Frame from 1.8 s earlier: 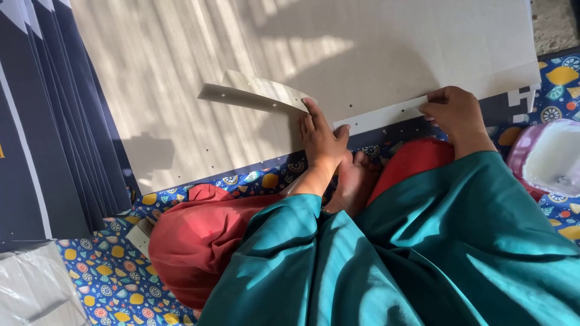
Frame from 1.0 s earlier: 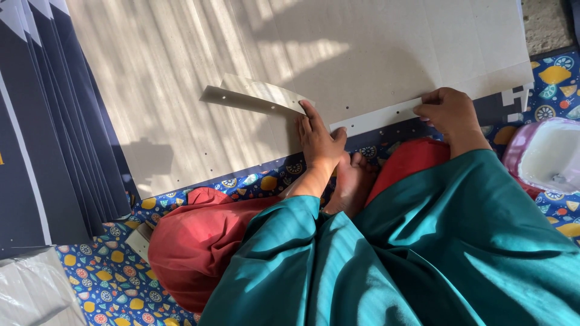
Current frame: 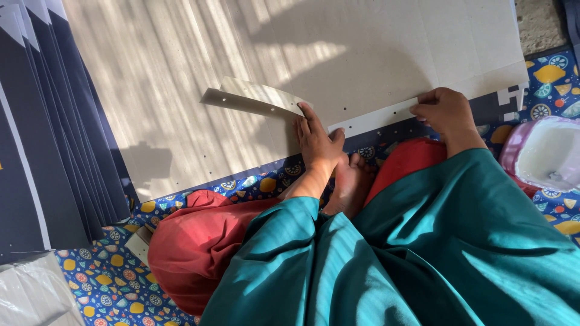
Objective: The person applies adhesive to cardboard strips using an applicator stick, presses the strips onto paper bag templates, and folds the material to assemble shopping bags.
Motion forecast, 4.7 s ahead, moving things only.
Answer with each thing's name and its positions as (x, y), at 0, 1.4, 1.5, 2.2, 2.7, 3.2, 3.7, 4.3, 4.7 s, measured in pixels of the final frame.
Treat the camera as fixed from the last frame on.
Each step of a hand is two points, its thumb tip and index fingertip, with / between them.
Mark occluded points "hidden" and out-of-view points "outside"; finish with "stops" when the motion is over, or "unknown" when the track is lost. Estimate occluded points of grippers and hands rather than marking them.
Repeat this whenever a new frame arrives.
right hand: (415, 112)/(419, 105) (406, 106)/(397, 103) (405, 107)/(396, 103) (403, 122)/(389, 109) (397, 132)/(382, 115) (403, 122)/(391, 98) (373, 142)/(348, 109) (364, 143)/(346, 109) (427, 104)/(443, 77)

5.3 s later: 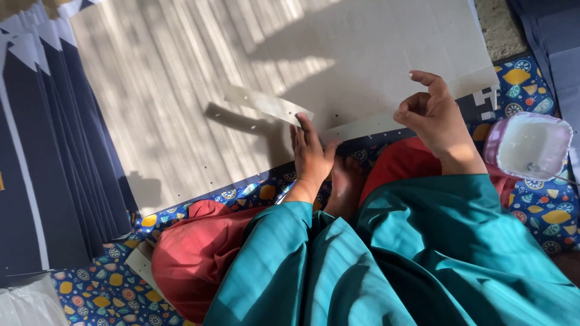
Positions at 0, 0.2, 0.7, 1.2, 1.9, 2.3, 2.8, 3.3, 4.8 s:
white cardboard strip with holes: (364, 128) (359, 137) (294, 134) (351, 113) (364, 122) stops
white cardboard strip with holes: (270, 105) (273, 89) (251, 140) (234, 145) (256, 104) (259, 102) (257, 105) stops
left hand: (341, 140)/(300, 113) (347, 147)/(318, 120) (320, 133)/(260, 133) (327, 138)/(258, 137) (335, 133)/(291, 110) stops
right hand: (398, 118)/(408, 77) (385, 131)/(395, 79) (340, 175)/(371, 122) (408, 112)/(431, 81) (402, 99)/(403, 72) (403, 101)/(406, 75) (403, 109)/(418, 73) (402, 107)/(418, 70) (399, 111)/(417, 67)

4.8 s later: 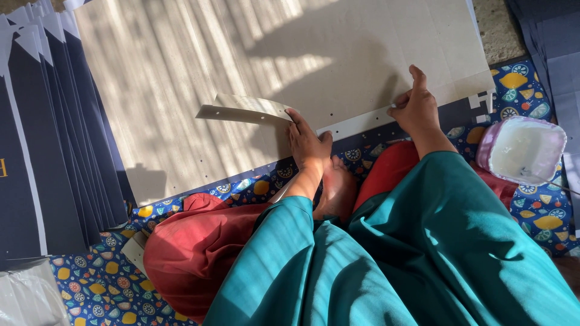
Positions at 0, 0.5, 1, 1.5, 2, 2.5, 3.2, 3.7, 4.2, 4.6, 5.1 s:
white cardboard strip with holes: (256, 104) (256, 104) (255, 102) (254, 105) (256, 105) (255, 119) (261, 163) (250, 161) (240, 149) (249, 129) (252, 132)
left hand: (331, 135)/(288, 110) (331, 136)/(288, 110) (328, 135)/(290, 109) (330, 137)/(286, 113) (331, 136)/(290, 112) (271, 151)/(272, 140) (260, 198)/(259, 172) (250, 204)/(247, 176) (248, 191)/(247, 166) (247, 185)/(261, 162) (241, 184)/(253, 162)
right hand: (393, 113)/(413, 68) (392, 113)/(413, 70) (353, 115)/(354, 81) (379, 111)/(383, 82) (347, 129)/(341, 104) (334, 137)/(331, 112) (302, 167)/(275, 159) (300, 171)/(289, 167) (256, 200)/(254, 187) (294, 156)/(306, 138) (295, 155)/(306, 137)

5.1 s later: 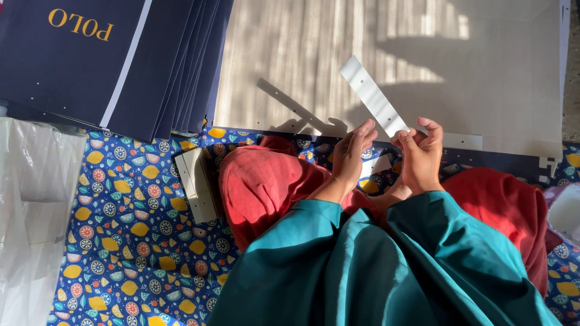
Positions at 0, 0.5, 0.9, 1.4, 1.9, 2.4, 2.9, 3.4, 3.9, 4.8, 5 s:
white cardboard strip with holes: (373, 98) (337, 106) (334, 76) (334, 94) (322, 107) (309, 124) stops
left hand: (360, 130)/(372, 120) (368, 133)/(355, 127) (329, 109)/(313, 88) (310, 113)/(309, 88) (301, 125)/(299, 88) (276, 113)/(270, 111) (277, 126)/(272, 113) stops
right hand: (403, 132)/(421, 120) (364, 151)/(366, 146) (384, 131)/(382, 122) (392, 109)/(404, 91) (351, 105)/(355, 100) (339, 121)/(341, 117) (333, 121)/(337, 117) (333, 120)/(335, 115) (337, 122)/(342, 113) stops

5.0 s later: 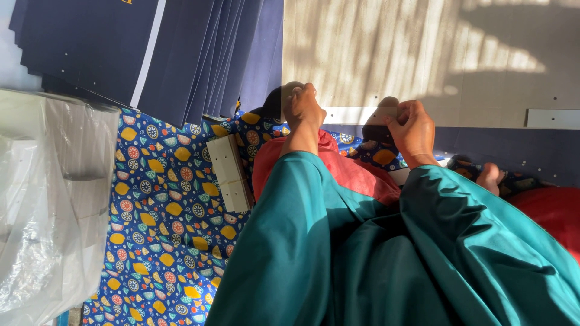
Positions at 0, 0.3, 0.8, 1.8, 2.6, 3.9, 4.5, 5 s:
left hand: (316, 108)/(314, 96) (315, 106)/(314, 95) (316, 108)/(314, 96) (318, 107)/(316, 95) (325, 105)/(324, 95) (357, 148)/(365, 128) (359, 141)/(361, 115) (356, 150)/(359, 117)
right hand: (387, 120)/(400, 109) (387, 120)/(394, 115) (388, 119)/(393, 115) (338, 130)/(332, 112) (397, 127)/(403, 95) (399, 122)/(408, 97) (400, 124)/(405, 98) (398, 125)/(402, 98)

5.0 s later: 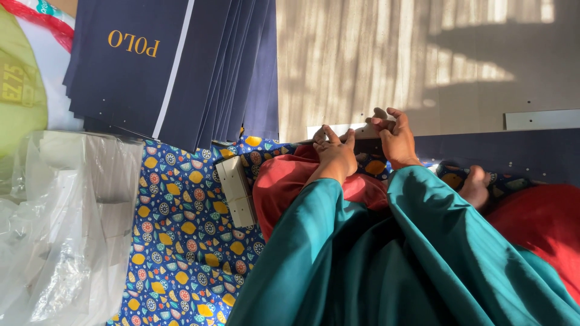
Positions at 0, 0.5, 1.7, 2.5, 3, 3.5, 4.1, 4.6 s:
white cardboard strip with holes: (345, 130) (347, 131) (354, 135) (356, 134) (368, 132) (349, 120) (345, 99) (345, 99)
large beige paper bag template sheet: (451, 43) (451, 43) (451, 43) (451, 43) (479, 29) (477, 14) (476, 31) (476, 31)
left hand: (348, 161)/(349, 131) (349, 154)/(355, 125) (328, 137)/(308, 122) (326, 136)/(306, 121) (342, 128)/(338, 110) (390, 139)/(373, 111) (486, 141)/(487, 100) (516, 156)/(515, 112)
right hand: (384, 136)/(386, 112) (386, 136)/(385, 111) (385, 132)/(396, 115) (385, 134)/(396, 118) (383, 134)/(396, 118) (509, 114)/(515, 100) (566, 125)/(577, 106) (571, 121)/outside

